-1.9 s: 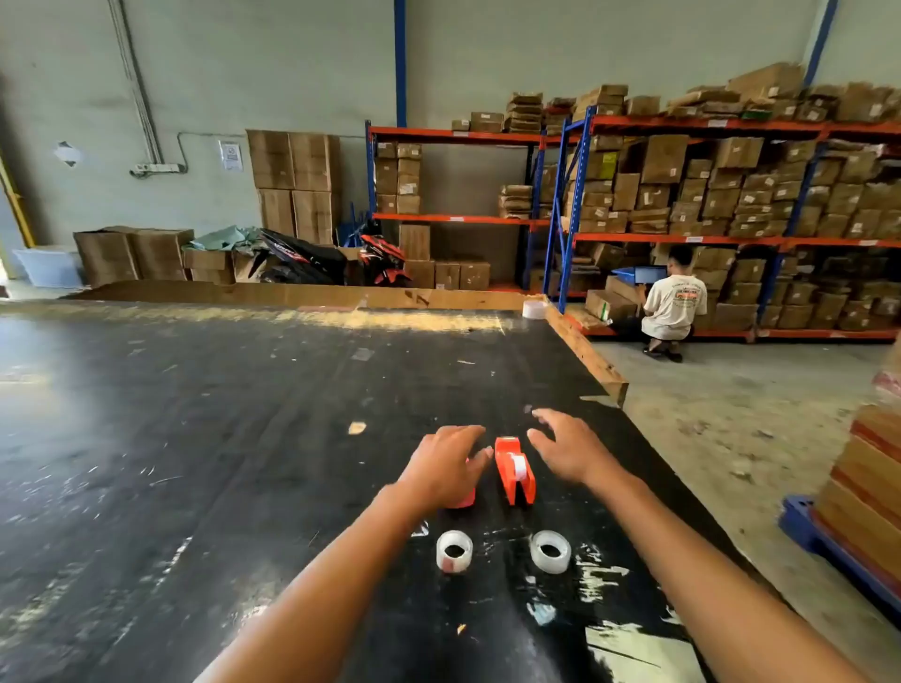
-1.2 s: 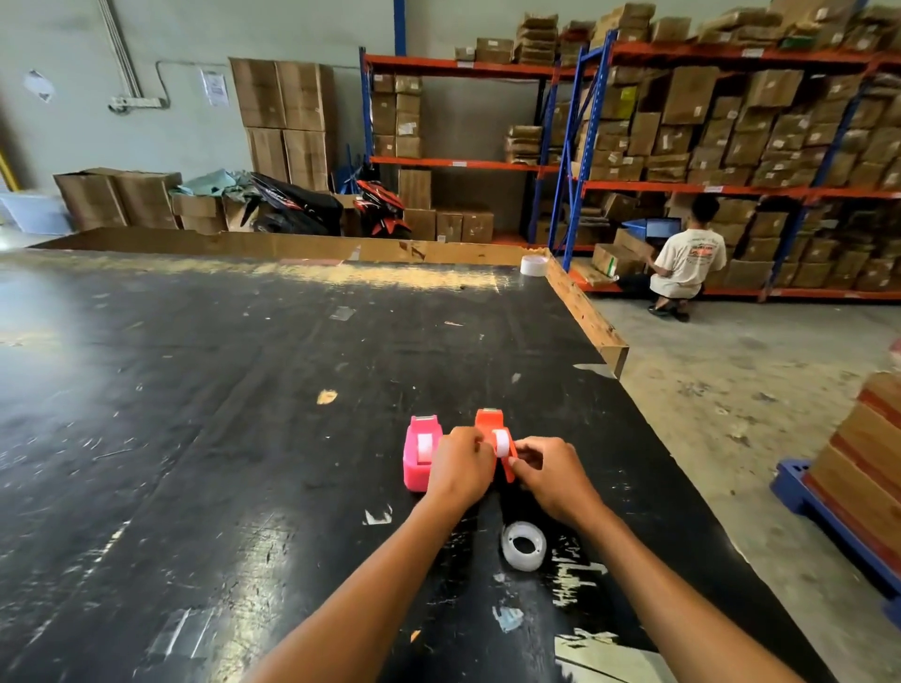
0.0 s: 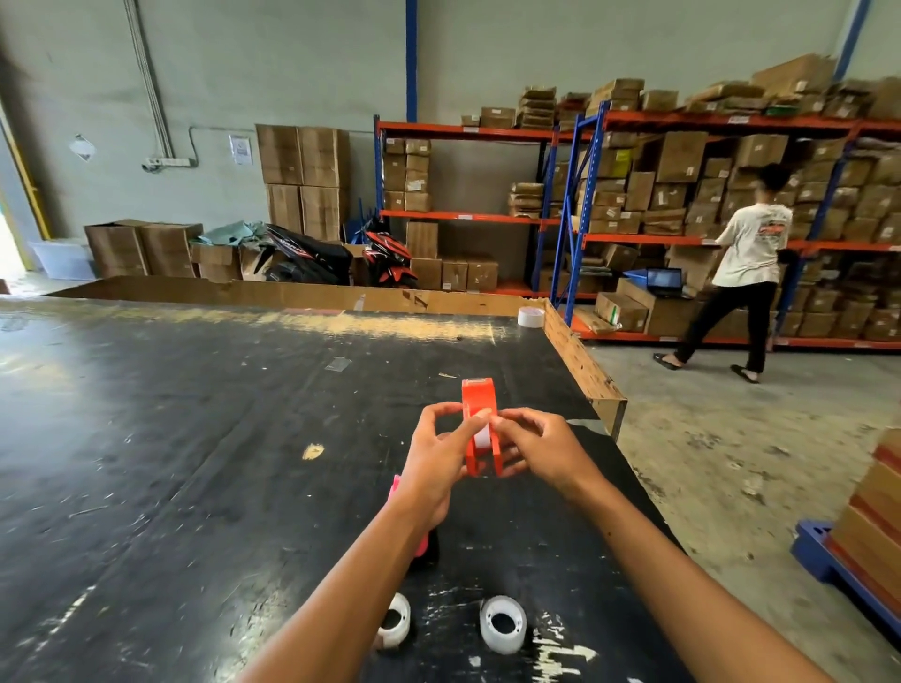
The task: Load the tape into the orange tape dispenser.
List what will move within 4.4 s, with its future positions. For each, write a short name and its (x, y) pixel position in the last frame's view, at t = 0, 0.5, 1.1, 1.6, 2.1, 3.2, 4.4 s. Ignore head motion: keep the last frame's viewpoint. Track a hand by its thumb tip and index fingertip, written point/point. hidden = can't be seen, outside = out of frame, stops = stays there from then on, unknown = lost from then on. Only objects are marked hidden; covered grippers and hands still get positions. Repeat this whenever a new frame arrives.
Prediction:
orange tape dispenser body: (477, 418) (448, 431) (472, 486) (463, 497) (463, 503) (440, 513) (465, 520)
orange dispenser side cover: (497, 434) (508, 443) (562, 553) (570, 588) stops
empty white tape core: (481, 434) (451, 441) (474, 497) (464, 506) (463, 517) (559, 675) (559, 675)
clear tape roll: (503, 624) (503, 624) (503, 624) (503, 624) (503, 624) (489, 565) (472, 528)
left hand: (489, 411)/(470, 405) (459, 422)/(451, 412) (478, 477)/(475, 472) (467, 483)/(471, 487) (461, 488)/(475, 492) (433, 487)/(452, 515) (477, 513)/(475, 516)
right hand: (491, 414)/(486, 416) (504, 415)/(497, 434) (541, 530)/(572, 525) (490, 502)/(487, 491) (461, 528)/(466, 495) (478, 580)/(493, 563) (488, 531)/(500, 499)

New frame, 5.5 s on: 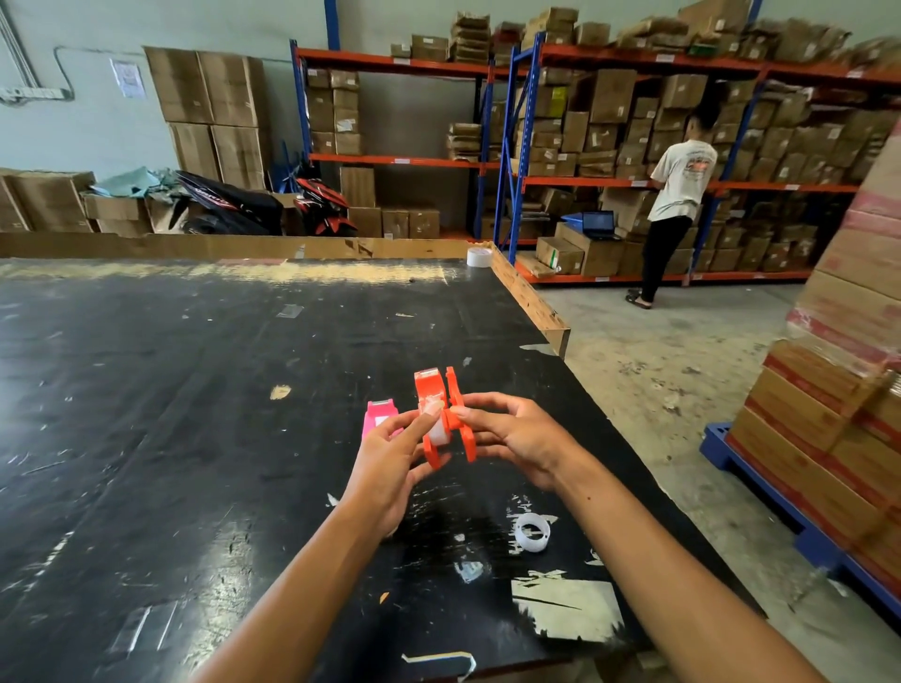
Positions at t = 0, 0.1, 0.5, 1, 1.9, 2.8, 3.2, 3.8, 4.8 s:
orange tape dispenser body: (431, 413) (430, 413) (431, 403) (428, 389) (419, 376) (412, 408) (422, 424) (452, 427) (450, 428)
orange dispenser side cover: (460, 414) (460, 414) (456, 407) (454, 390) (439, 388) (430, 417) (442, 434) (469, 434) (466, 434)
clear tape roll: (436, 424) (436, 424) (436, 419) (436, 405) (421, 389) (415, 410) (427, 426) (454, 430) (451, 431)
left hand: (434, 410)/(437, 416) (433, 410)/(437, 415) (436, 404)/(444, 407) (433, 393)/(455, 393) (408, 381)/(431, 379) (401, 398)/(412, 399) (416, 410)/(427, 412) (439, 418)/(449, 417) (434, 418)/(446, 419)
right hand: (453, 411)/(454, 402) (451, 411)/(454, 400) (450, 406)/(450, 384) (448, 393)/(455, 361) (433, 383)/(438, 357) (430, 380)/(425, 380) (428, 401)/(426, 404) (462, 368)/(462, 370) (479, 368)/(454, 385)

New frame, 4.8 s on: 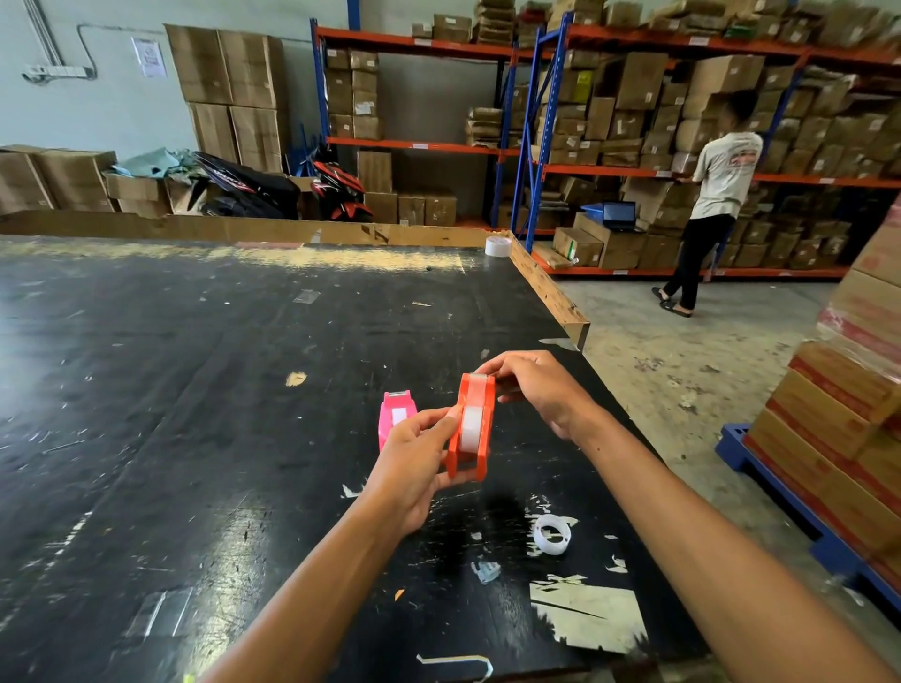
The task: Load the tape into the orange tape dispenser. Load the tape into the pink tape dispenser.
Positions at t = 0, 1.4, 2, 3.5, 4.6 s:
orange tape dispenser body: (472, 425) (505, 408) (483, 430) stops
orange dispenser side cover: (487, 431) (509, 423) stops
clear tape roll: (472, 428) (500, 417) stops
pink tape dispenser: (396, 421) (396, 421) (396, 421) (385, 398) (373, 391)
empty white tape core: (400, 415) (400, 415) (400, 415) (393, 393) (419, 372)
left hand: (455, 413)/(466, 414) (484, 414)/(492, 410) (466, 409)/(476, 406) (377, 399)/(402, 403) (361, 386)/(381, 389)
right hand: (502, 362)/(475, 379) (511, 403)/(509, 426) (520, 385)/(511, 393) (401, 406)/(402, 402) (407, 389)/(415, 374)

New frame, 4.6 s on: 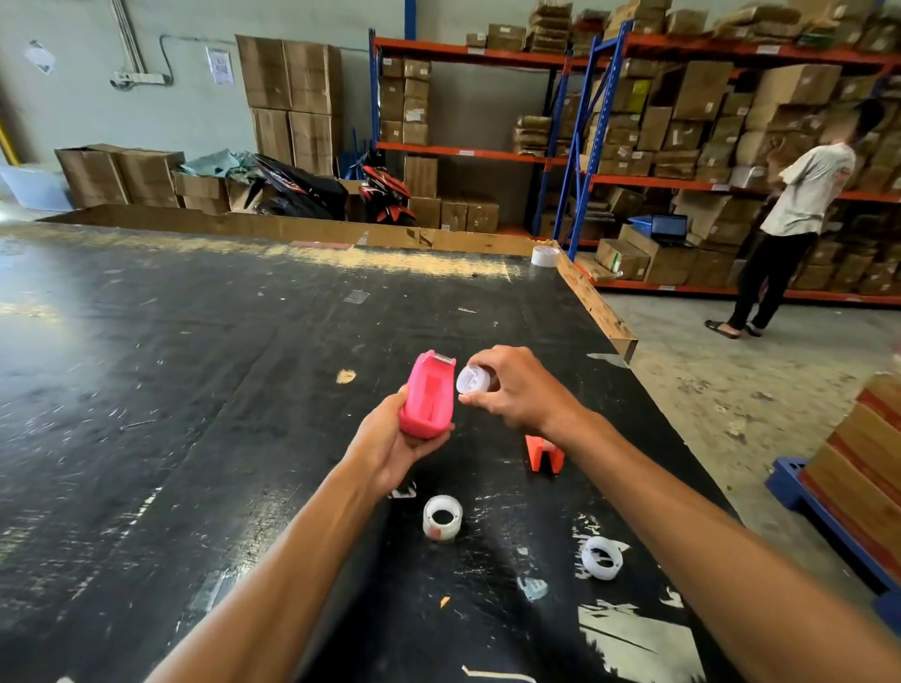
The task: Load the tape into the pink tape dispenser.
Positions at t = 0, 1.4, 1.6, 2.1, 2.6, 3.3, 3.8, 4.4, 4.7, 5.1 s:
pink tape dispenser: (428, 396) (435, 452) stops
empty white tape core: (473, 380) (466, 407) (463, 408) (466, 405) (461, 400) (524, 556) stops
small clear plastic spindle: (470, 380) (462, 407) (463, 408) (458, 411) (449, 410) (426, 460) (400, 490) (419, 471) (429, 460) (436, 453)
clear tape roll with red tab: (442, 517) (442, 517) (442, 517) (442, 517) (442, 517) (442, 517) (443, 519) (472, 458) (467, 433) (450, 437)
left hand: (414, 390)/(432, 393) (451, 395)/(456, 401) (454, 395)/(457, 401) (454, 393)/(468, 416) (442, 401)/(452, 404) (422, 448)/(427, 448) (394, 474)/(403, 475) (413, 458)/(423, 459) (424, 449)/(427, 446) (428, 444)/(427, 442)
right hand: (461, 396)/(469, 381) (453, 414)/(454, 396) (462, 410)/(467, 391) (450, 412)/(468, 397) (463, 412)/(469, 394) (497, 551)/(501, 540) (436, 535)/(418, 504) (448, 481)/(470, 464) (457, 423)/(470, 452) (464, 401)/(444, 440)

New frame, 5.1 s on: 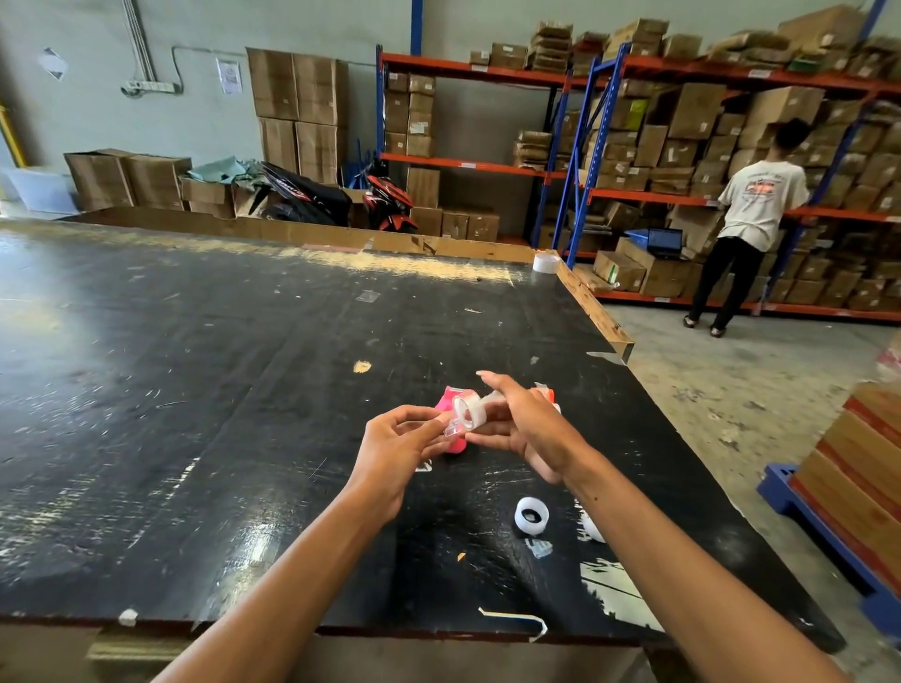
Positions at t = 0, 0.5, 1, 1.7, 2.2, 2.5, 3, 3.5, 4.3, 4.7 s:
small clear plastic spindle: (455, 424) (458, 421) (465, 408) hidden hidden hidden (492, 376) (487, 371) (477, 397) hidden
clear tape roll with red tab: (467, 410) (463, 412) (468, 405) (465, 391) (472, 391) (476, 390) (494, 375) (487, 370) (478, 397) (466, 402)
left hand: (447, 415)/(446, 415) (452, 414)/(452, 412) (462, 406)/(464, 399) (459, 398)/(465, 379) (461, 401)/(467, 387) (454, 407)/(475, 385) (466, 449)/(452, 377) (484, 444)/(451, 400) (484, 455)/(444, 385) (465, 457)/(434, 384)
right hand: (481, 378)/(462, 412) (471, 416)/(459, 422) (474, 413)/(468, 393) (465, 391)/(451, 385) (471, 392)/(463, 382) (475, 390)/(466, 382) (503, 366)/(492, 369) (477, 372)/(477, 374) (468, 393)/(475, 398) (457, 404)/(466, 407)

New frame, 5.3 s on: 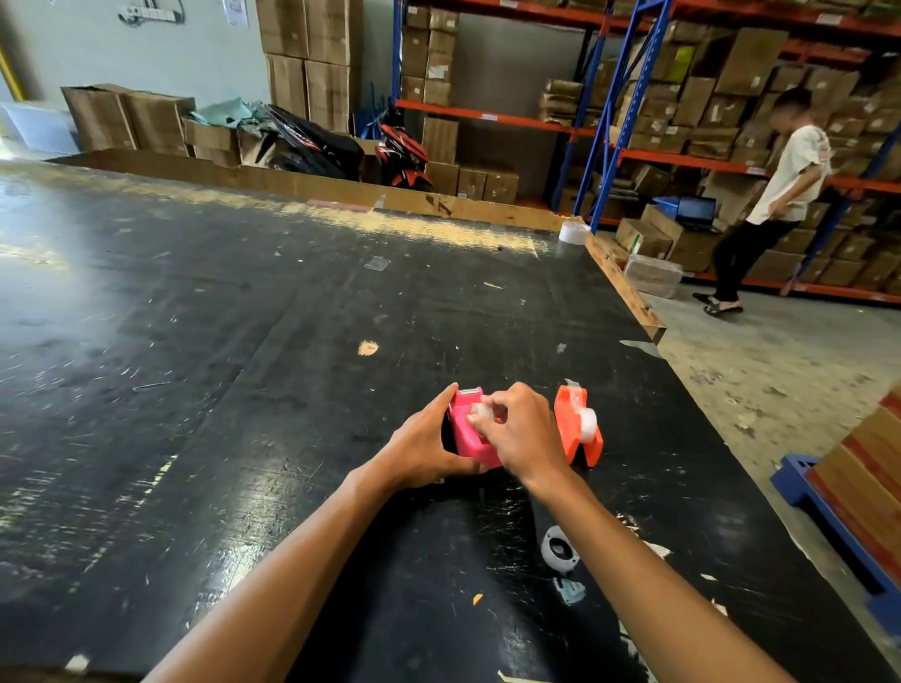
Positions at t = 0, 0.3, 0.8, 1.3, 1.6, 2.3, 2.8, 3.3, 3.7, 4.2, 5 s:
left hand: (484, 463)/(453, 379) (489, 465)/(455, 380) (487, 467)/(455, 380) (483, 469)/(462, 385) (483, 469)/(461, 384) (483, 470)/(465, 385) (483, 472)/(466, 385) (476, 479)/(468, 391) (494, 464)/(470, 388) (486, 465)/(465, 392) (486, 467)/(461, 390)
right hand: (471, 411)/(482, 424) (475, 411)/(478, 427) (483, 397)/(484, 400) (471, 404)/(477, 411) (476, 412)/(476, 411) (476, 426)/(474, 414) (485, 409)/(467, 407) (485, 409)/(476, 408) (485, 409)/(477, 406) (485, 377)/(483, 376) (473, 392)/(473, 389)

